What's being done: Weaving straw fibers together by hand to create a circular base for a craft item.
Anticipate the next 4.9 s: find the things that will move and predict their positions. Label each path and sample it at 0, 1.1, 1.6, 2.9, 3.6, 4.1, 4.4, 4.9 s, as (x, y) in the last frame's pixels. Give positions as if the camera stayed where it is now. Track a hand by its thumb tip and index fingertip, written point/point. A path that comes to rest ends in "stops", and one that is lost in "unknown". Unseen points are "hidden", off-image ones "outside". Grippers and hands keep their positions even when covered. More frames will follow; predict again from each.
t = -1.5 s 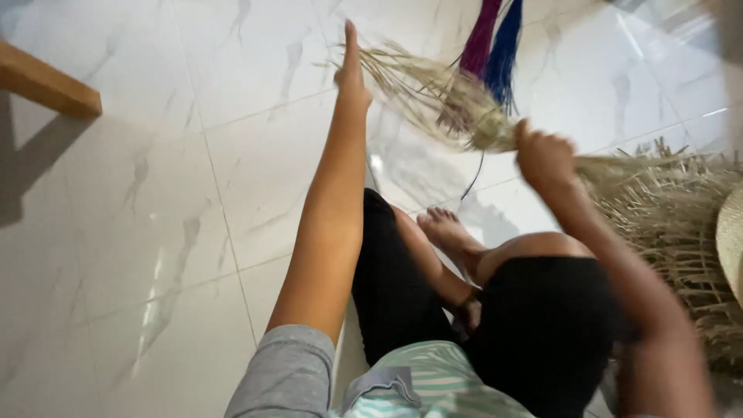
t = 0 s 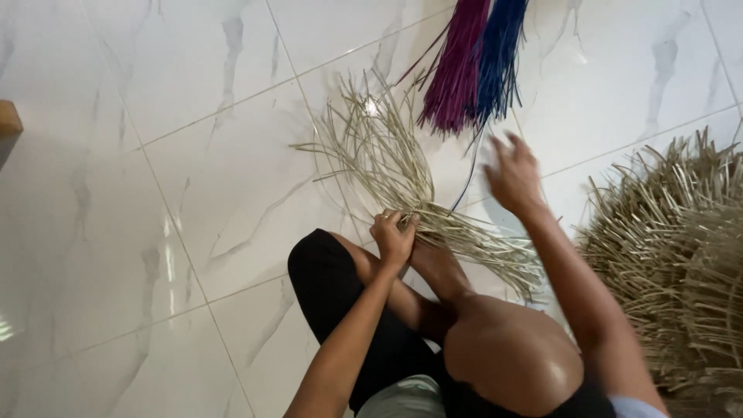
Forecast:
left hand: (418, 217)/(407, 224) (422, 203)/(404, 207) (399, 228)/(399, 225) (407, 209)/(406, 201) (406, 213)/(405, 210) (418, 219)/(418, 216) (419, 217)/(421, 214) (430, 222)/(432, 222)
right hand: (485, 166)/(490, 135) (495, 286)/(496, 252) (415, 245)/(415, 241) (419, 221)/(422, 214) (415, 222)/(419, 221) (422, 230)/(423, 227) (426, 233)/(427, 228) (430, 209)/(425, 204)

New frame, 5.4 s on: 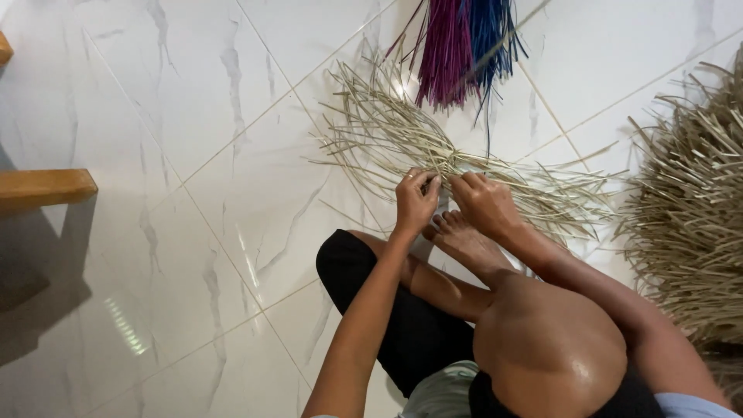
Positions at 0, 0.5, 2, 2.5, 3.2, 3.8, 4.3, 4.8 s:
small woven straw base with long loose strands: (441, 166) (441, 169) (443, 174) (447, 176) (451, 175) (456, 176) stops
left hand: (439, 179)/(441, 179) (439, 180)/(436, 180) (441, 190)/(436, 188) (437, 195)/(434, 196) (441, 192)/(438, 191) (446, 189)/(444, 188) (448, 189)/(447, 190) (452, 192)/(454, 191)
right hand: (456, 187)/(453, 181) (454, 197)/(454, 191) (444, 178)/(445, 170) (443, 183)/(441, 177) (443, 180)/(443, 173) (463, 206)/(460, 203) (457, 198)/(457, 203) (457, 182)/(454, 180)

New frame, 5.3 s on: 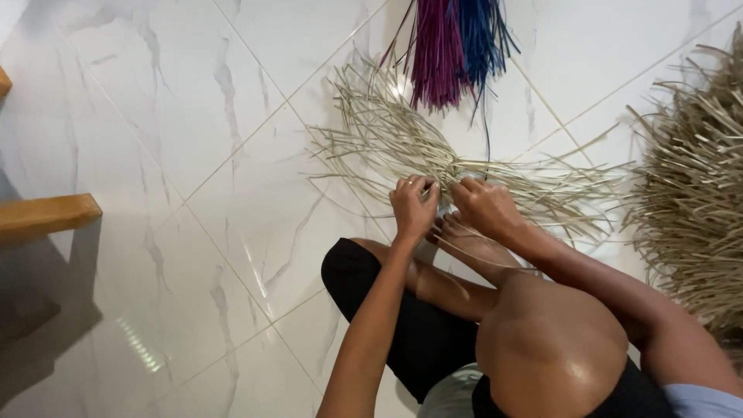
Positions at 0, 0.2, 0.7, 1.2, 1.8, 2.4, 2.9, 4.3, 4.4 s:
small woven straw base with long loose strands: (446, 174) (448, 174) (448, 175) (439, 178) (445, 165) (454, 189) (452, 185) (450, 195) (457, 193)
left hand: (439, 187)/(436, 186) (441, 187)/(437, 187) (441, 186)/(437, 187) (438, 188)/(436, 188) (440, 177)/(435, 176) (439, 201)/(437, 203) (438, 196)/(435, 197) (446, 198)/(440, 196) (447, 197)/(442, 194)
right hand: (454, 206)/(458, 195) (455, 214)/(456, 205) (454, 205)/(459, 191) (402, 142)/(402, 124) (446, 203)/(459, 180) (510, 234)/(510, 229) (535, 244)/(514, 224) (457, 225)/(449, 220) (450, 233)/(445, 226)

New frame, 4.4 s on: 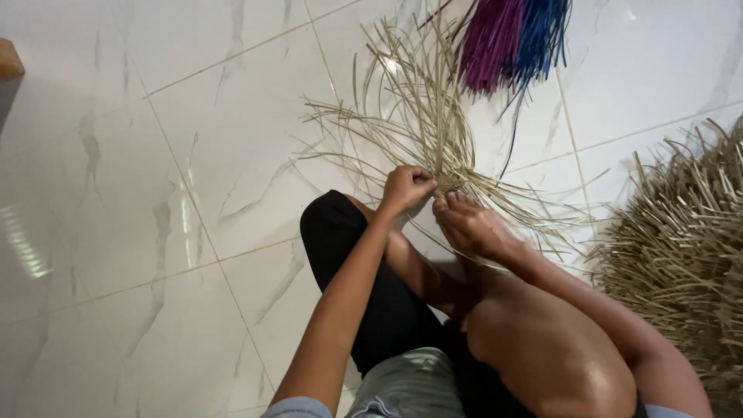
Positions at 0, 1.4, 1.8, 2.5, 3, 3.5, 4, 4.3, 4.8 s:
left hand: (437, 185)/(431, 181) (452, 179)/(443, 180) (443, 174)/(435, 175) (442, 178)/(435, 174) (442, 179)/(436, 176) (447, 178)/(441, 178) (450, 178)/(442, 182) (453, 175)/(443, 178) (448, 186)/(438, 186)
right hand: (442, 218)/(437, 210) (473, 177)/(472, 169) (479, 177)/(474, 170) (474, 174)/(472, 175) (473, 173)/(476, 177) (469, 175)/(470, 181) stops

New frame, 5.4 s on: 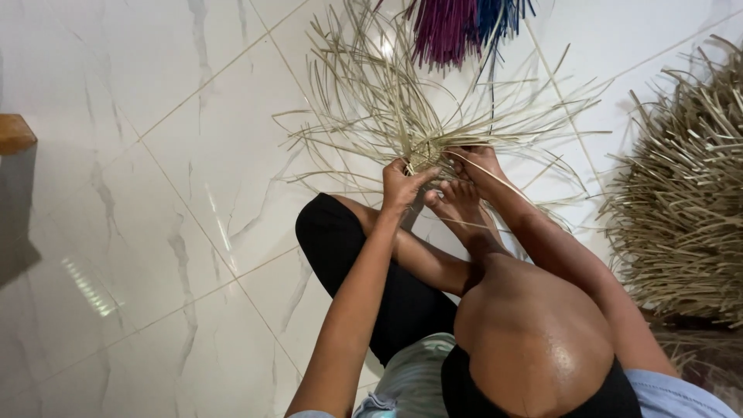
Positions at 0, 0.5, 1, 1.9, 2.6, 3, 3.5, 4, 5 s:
small woven straw base with long loose strands: (426, 152) (428, 154) (412, 159) (407, 150) (409, 149) (413, 150) (420, 158) (413, 156) (408, 154)
left hand: (440, 167)/(425, 160) (438, 178)/(418, 160) (344, 172)/(341, 164) (401, 161)/(397, 160) (402, 152)/(402, 152) (407, 155)/(408, 154) (406, 165)/(405, 162) stops
right hand: (452, 151)/(453, 159) (475, 163)/(478, 153) (499, 147)/(494, 136) (407, 172)/(419, 169) (412, 170)/(421, 163) (432, 169)/(433, 163) (472, 188)/(474, 182) (435, 181)/(425, 171) (406, 155)/(404, 146)

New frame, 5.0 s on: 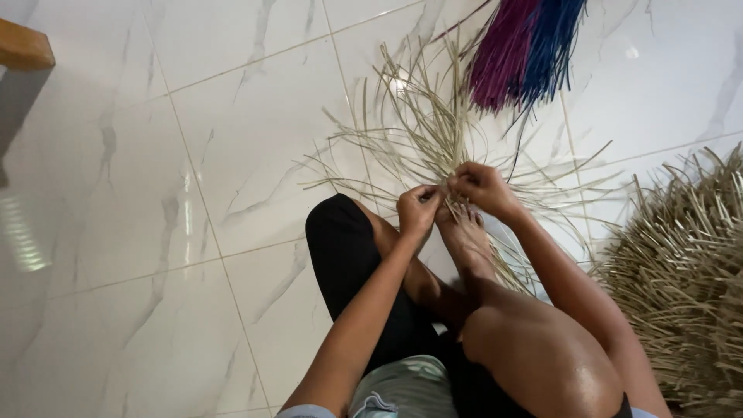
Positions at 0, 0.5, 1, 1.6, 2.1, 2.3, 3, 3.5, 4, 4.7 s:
left hand: (445, 192)/(441, 189) (443, 200)/(442, 198) (430, 196)/(429, 191) (429, 196)/(430, 191) (431, 193)/(432, 190) (432, 193)/(433, 190) (434, 192)/(434, 190) (436, 192)/(437, 189) (445, 195)/(439, 190) (437, 192)/(432, 191)
right hand: (455, 186)/(455, 178) (385, 252)/(379, 248) (423, 215)/(417, 208) (438, 192)/(438, 191) (440, 186)/(444, 188) (436, 186)/(444, 185) (441, 186)/(442, 185) (447, 191)/(453, 190) (441, 156)/(437, 150) (439, 191)/(435, 185)

